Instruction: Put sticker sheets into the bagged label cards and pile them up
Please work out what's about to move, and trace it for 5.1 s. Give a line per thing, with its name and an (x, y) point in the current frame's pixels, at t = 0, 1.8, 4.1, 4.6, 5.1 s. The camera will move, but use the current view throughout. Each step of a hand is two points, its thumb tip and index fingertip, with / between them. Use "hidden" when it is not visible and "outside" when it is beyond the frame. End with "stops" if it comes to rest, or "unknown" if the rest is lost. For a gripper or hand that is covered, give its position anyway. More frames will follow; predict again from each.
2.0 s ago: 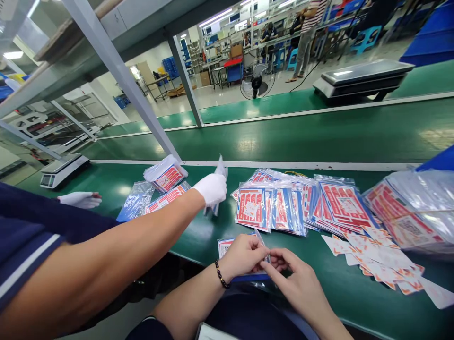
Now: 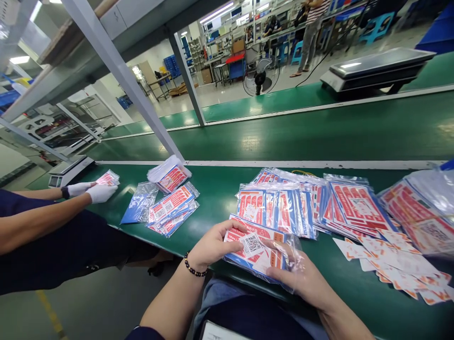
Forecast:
bagged red and blue label card: (258, 250) (241, 232) (229, 239) (223, 236) (252, 209)
small white and orange sticker sheet: (262, 262) (386, 252) hidden hidden hidden
left hand: (246, 248)/(247, 236) (229, 231)/(223, 231) (239, 229)/(240, 228) (219, 220)/(223, 214) (189, 199)/(184, 187)
right hand: (268, 267)/(262, 244) (371, 239)/(375, 239) unknown

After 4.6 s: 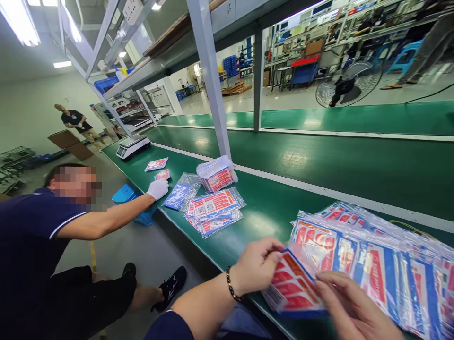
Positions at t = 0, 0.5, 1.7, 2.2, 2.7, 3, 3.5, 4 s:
bagged red and blue label card: (295, 285) (323, 255) (361, 265) stops
bagged red and blue label card: (214, 204) (209, 207) (305, 300) (309, 285) (344, 314) (352, 326) (343, 313) (318, 278)
small white and orange sticker sheet: hidden hidden hidden hidden (331, 308) outside outside hidden
left hand: (278, 254)/(283, 247) (232, 207)/(227, 192) (356, 309)/(337, 309) outside (334, 326)/(324, 266) (333, 326)/(327, 262) (330, 305)/(316, 272) (304, 276)/(289, 249)
right hand: (313, 289)/(313, 274) (343, 238)/(339, 230) (346, 307)/(350, 330) (346, 334)/(330, 330) outside/(364, 327) outside outside/(346, 316) unknown

